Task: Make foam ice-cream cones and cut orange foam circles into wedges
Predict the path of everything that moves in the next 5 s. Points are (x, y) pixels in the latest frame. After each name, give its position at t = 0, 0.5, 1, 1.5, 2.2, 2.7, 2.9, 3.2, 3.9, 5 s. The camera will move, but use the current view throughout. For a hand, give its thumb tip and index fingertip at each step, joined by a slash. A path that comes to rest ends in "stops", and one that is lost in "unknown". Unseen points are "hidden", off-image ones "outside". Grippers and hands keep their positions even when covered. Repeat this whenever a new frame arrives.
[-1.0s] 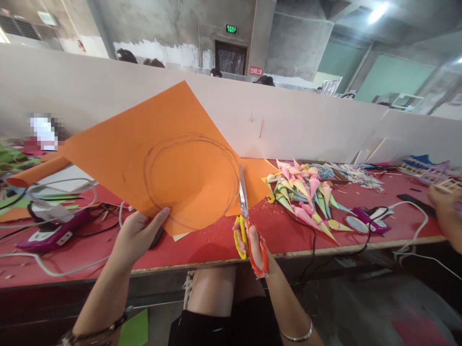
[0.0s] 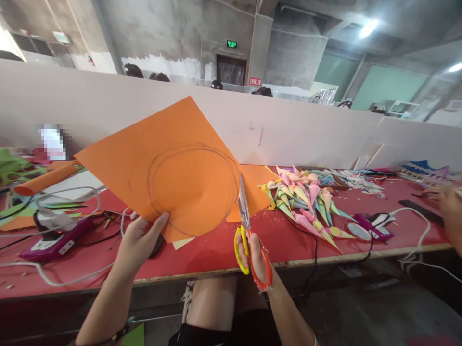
orange foam circle: (195, 190) (194, 191) (196, 191) (192, 188) (190, 190) (187, 192) (188, 186) (193, 201) (177, 184) (175, 182)
right hand: (251, 232)/(239, 244) (251, 234)/(238, 246) (251, 232)/(236, 237) (254, 230)/(243, 243) (255, 233)/(242, 238) (257, 232)/(247, 246) (249, 233)/(241, 247) (239, 236)/(235, 251) (243, 242)/(228, 243) (245, 235)/(234, 242)

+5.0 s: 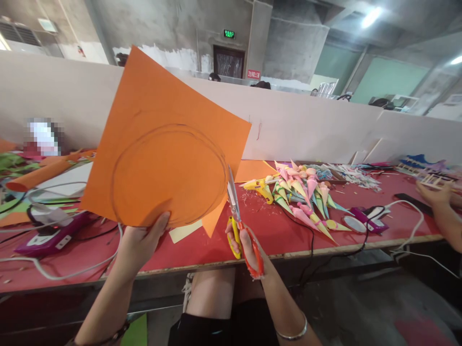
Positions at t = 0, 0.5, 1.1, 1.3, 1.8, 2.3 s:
orange foam circle: (169, 176) (171, 175) (172, 177) (177, 182) (179, 181) (179, 186)
left hand: (169, 215)/(164, 228) (167, 213)/(162, 224) (167, 213)/(162, 223) (169, 216)/(161, 228) (167, 209)/(161, 236) (162, 208)/(157, 237)

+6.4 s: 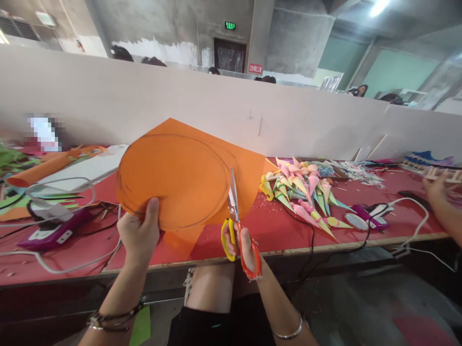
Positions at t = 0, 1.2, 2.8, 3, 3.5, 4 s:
orange foam circle: (173, 181) hidden (170, 174) (168, 173) (160, 169) (174, 177)
scissors with yellow and red handles: (237, 222) (232, 230) (235, 224) (236, 224) (234, 227) (238, 223)
orange foam offcut: (242, 183) hidden (216, 232) stops
right hand: (244, 227)/(227, 236) (236, 239)/(223, 245) (240, 229)/(223, 237) (240, 228)/(227, 240) (238, 233)/(227, 244) (242, 226)/(228, 238)

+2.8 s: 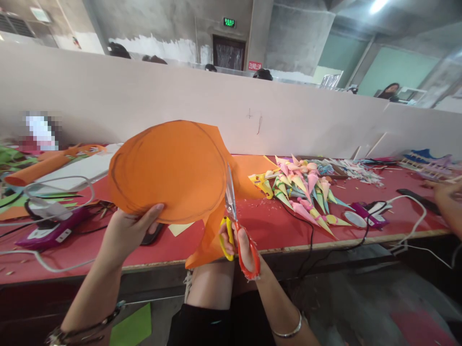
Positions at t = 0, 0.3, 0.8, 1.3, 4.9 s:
orange foam circle: (168, 172) (167, 171) (159, 167) (173, 175) (163, 194)
scissors with yellow and red handles: (234, 222) (235, 223) (233, 226) (237, 221) (251, 214)
left hand: (162, 207)/(148, 233) (162, 209)/(149, 235) (147, 202)/(149, 217) (154, 206)/(149, 227) (144, 206)/(135, 220)
right hand: (239, 227)/(223, 235) (240, 226)/(226, 238) (237, 231)/(226, 242) (242, 224)/(227, 236) (244, 220)/(252, 223)

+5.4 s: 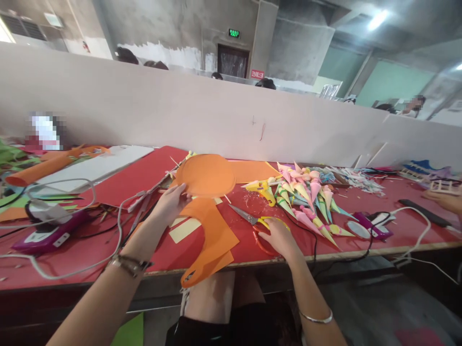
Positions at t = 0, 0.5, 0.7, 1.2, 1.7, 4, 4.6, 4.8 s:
orange foam circle: (209, 184) (232, 175) stops
orange foam offcut: (212, 235) (212, 235) (210, 233) (211, 241) (204, 243) (195, 238) (160, 180) (169, 160)
right hand: (261, 231)/(261, 221) (260, 230)/(260, 220) (261, 230)/(261, 223) (217, 272)/(207, 246) (215, 239)/(206, 233) unknown

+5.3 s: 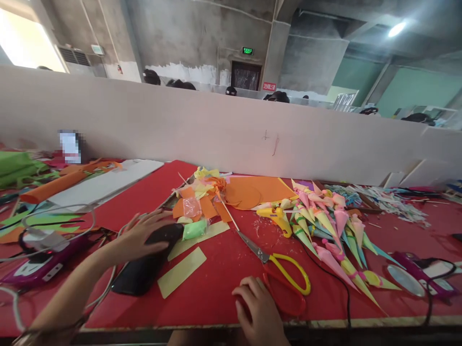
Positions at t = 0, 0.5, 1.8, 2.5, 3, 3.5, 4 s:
orange foam circle: (243, 193) (243, 193) (244, 190) (251, 162) (237, 282) (225, 299) (225, 280)
left hand: (167, 238)/(175, 220) (132, 273)/(136, 243) (243, 206)/(240, 200) (232, 176)/(235, 165) (208, 305)/(230, 295) (187, 324)/(220, 309) (198, 308)/(202, 311)
right hand: (242, 301)/(232, 296) (245, 303)/(233, 299) (243, 302)/(232, 295) (242, 299)/(233, 295) (262, 288)/(284, 256) (268, 314)/(245, 311) (253, 297)/(253, 309)

